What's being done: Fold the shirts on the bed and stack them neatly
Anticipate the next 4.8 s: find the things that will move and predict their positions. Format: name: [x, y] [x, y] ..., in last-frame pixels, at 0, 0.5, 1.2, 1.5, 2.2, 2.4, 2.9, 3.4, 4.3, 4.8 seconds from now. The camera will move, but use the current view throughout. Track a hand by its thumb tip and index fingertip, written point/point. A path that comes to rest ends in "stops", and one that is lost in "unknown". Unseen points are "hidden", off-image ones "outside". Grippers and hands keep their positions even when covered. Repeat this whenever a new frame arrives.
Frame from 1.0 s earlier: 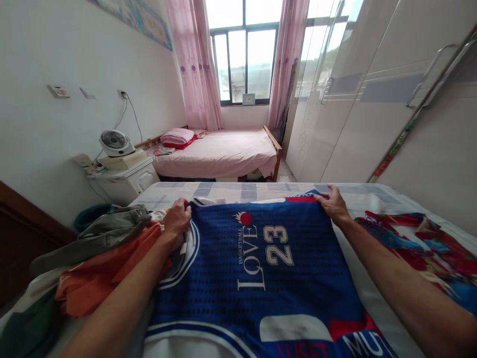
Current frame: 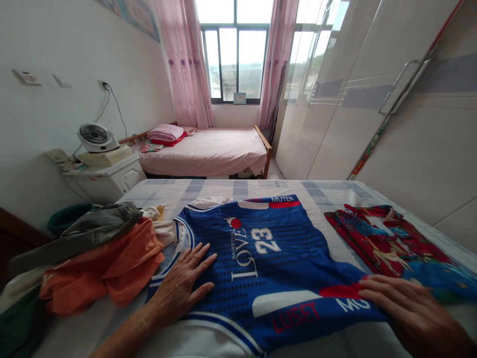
blue basketball jersey: [253, 261] [259, 261] [259, 261] [248, 267] [249, 265] [255, 262] [253, 263] [255, 261] [256, 212] [254, 226]
left hand: [209, 285]/[217, 257] [229, 243]/[230, 228] [196, 232]/[191, 226] [168, 222]/[168, 230] [155, 222]/[155, 222] [180, 229]/[174, 239] [195, 231]/[187, 216] [198, 223]/[193, 210] [184, 223]/[180, 202] [179, 230]/[179, 213]
right hand: [381, 314]/[356, 299] [249, 271]/[242, 240] [305, 215]/[311, 210] [301, 216]/[312, 220] [303, 217]/[308, 223] [304, 214]/[307, 219] [303, 216]/[298, 207] [304, 215]/[299, 208] [335, 220]/[332, 213] [328, 231]/[324, 223]

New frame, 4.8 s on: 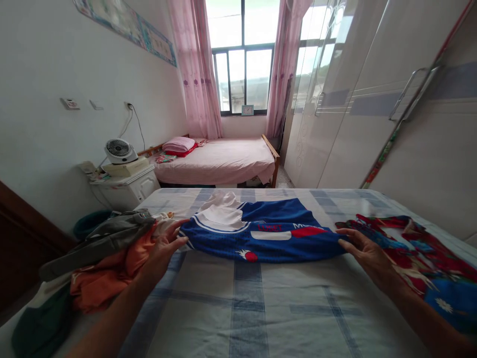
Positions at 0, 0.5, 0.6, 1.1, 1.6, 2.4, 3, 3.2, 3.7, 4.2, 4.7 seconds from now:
blue basketball jersey: [261, 234] [256, 239] [257, 239] [258, 241] [259, 242] [259, 242] [257, 242] [260, 251] [260, 251] [256, 249] [256, 249]
left hand: [190, 236]/[190, 220] [179, 260]/[189, 242] [181, 263]/[190, 246] [188, 248]/[195, 238] [229, 264]/[235, 246] [213, 210]/[212, 202] [214, 192]/[211, 191] [205, 223]/[206, 205] [192, 239]/[199, 234] [214, 235]/[222, 232] [206, 244]/[208, 236]
right hand: [338, 241]/[334, 233] [343, 257]/[336, 246] [341, 257]/[336, 248] [336, 244]/[331, 237] [319, 233]/[318, 229] [302, 210]/[297, 202] [304, 199]/[299, 199] [316, 221]/[310, 220] [321, 232]/[316, 230] [282, 230]/[275, 221] [291, 233]/[292, 220]

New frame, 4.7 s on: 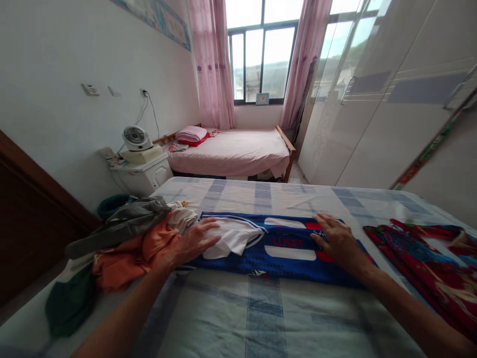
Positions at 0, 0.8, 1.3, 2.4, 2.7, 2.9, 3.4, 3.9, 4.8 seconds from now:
blue basketball jersey: [268, 247] [276, 249] [274, 247] [313, 247] [325, 250] [340, 251] [340, 251] [339, 250] [337, 201]
left hand: [221, 237]/[223, 228] [208, 239]/[217, 237] [205, 232]/[204, 228] [313, 216]/[309, 200] [301, 225]/[303, 218] [287, 229]/[288, 218] [302, 247]/[300, 231] [270, 234]/[288, 228] [296, 199]/[295, 199]
right hand: [312, 233]/[312, 219] [253, 244]/[245, 239] [327, 239]/[324, 228] [355, 229]/[331, 226] [345, 233]/[331, 226] [332, 244]/[328, 219] [364, 245]/[354, 229] [305, 268]/[297, 261] [362, 213]/[353, 209]

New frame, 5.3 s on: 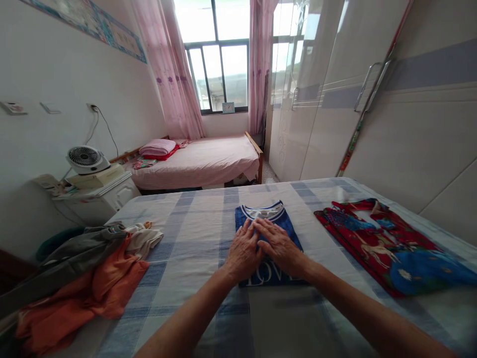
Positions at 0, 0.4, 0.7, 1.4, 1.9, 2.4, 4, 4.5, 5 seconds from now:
blue basketball jersey: [268, 244] [268, 244] [268, 244] [263, 242] [266, 244] [294, 219] [381, 239] stops
dark grey printed T-shirt: [71, 259] [71, 259] [71, 259] [71, 259] [71, 259] [71, 259] [71, 259] [71, 259] [64, 219]
left hand: [264, 245]/[262, 227] [264, 248]/[253, 229] [263, 247]/[253, 229] [257, 243]/[253, 231] [253, 238]/[252, 230] [246, 232]/[249, 229] [251, 235]/[252, 237] [151, 229]/[142, 216] [69, 181]/[79, 190]
right hand: [262, 242]/[256, 225] [295, 234]/[299, 223] [305, 258]/[314, 265] [275, 264]/[273, 254] [284, 247]/[282, 245] [313, 200]/[315, 201] unknown

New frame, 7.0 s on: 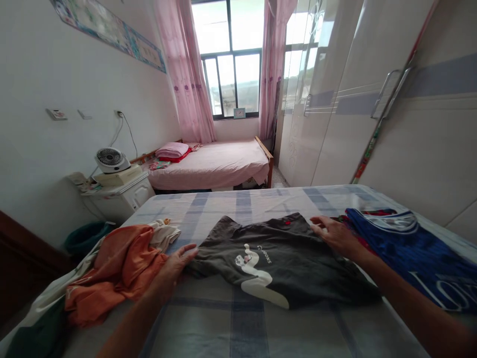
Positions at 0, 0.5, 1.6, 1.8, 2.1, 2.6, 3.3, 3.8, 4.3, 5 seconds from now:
dark grey printed T-shirt: [276, 261] [269, 259] [263, 241] [261, 240] [269, 250] [269, 262] [265, 247] [266, 250] [263, 248] [264, 252]
left hand: [199, 250]/[200, 247] [173, 252]/[176, 241] [205, 269]/[222, 256] [218, 258]/[226, 257] [205, 265]/[214, 265] [209, 210]/[209, 209] [213, 191]/[214, 194] [225, 236]/[224, 224] [208, 298]/[219, 302] [187, 307]/[194, 301]
right hand: [314, 225]/[309, 221] [331, 206]/[332, 205] [336, 292]/[317, 271] [323, 266]/[319, 266] unknown

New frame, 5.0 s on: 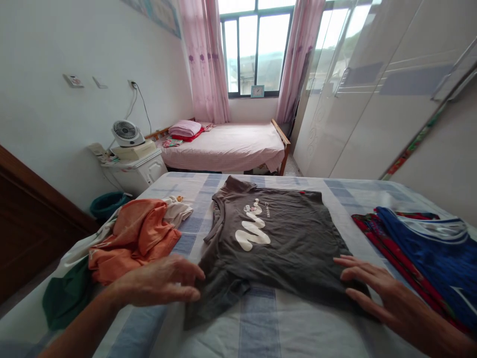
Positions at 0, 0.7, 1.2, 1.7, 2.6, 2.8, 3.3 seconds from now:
dark grey printed T-shirt: [276, 242] [276, 242] [273, 237] [272, 230] [268, 218] [267, 219] [268, 230]
left hand: [200, 284]/[206, 278] [219, 201]/[219, 199] [222, 196]/[218, 192] [220, 177]/[213, 165] [207, 223]/[205, 211] [197, 227]/[203, 212] [218, 198]/[213, 197]
right hand: [349, 289]/[342, 279] [322, 207]/[326, 204] [322, 200]/[322, 200] [325, 185]/[322, 181] [338, 234]/[334, 223] [344, 238]/[336, 228] [309, 195]/[307, 192]

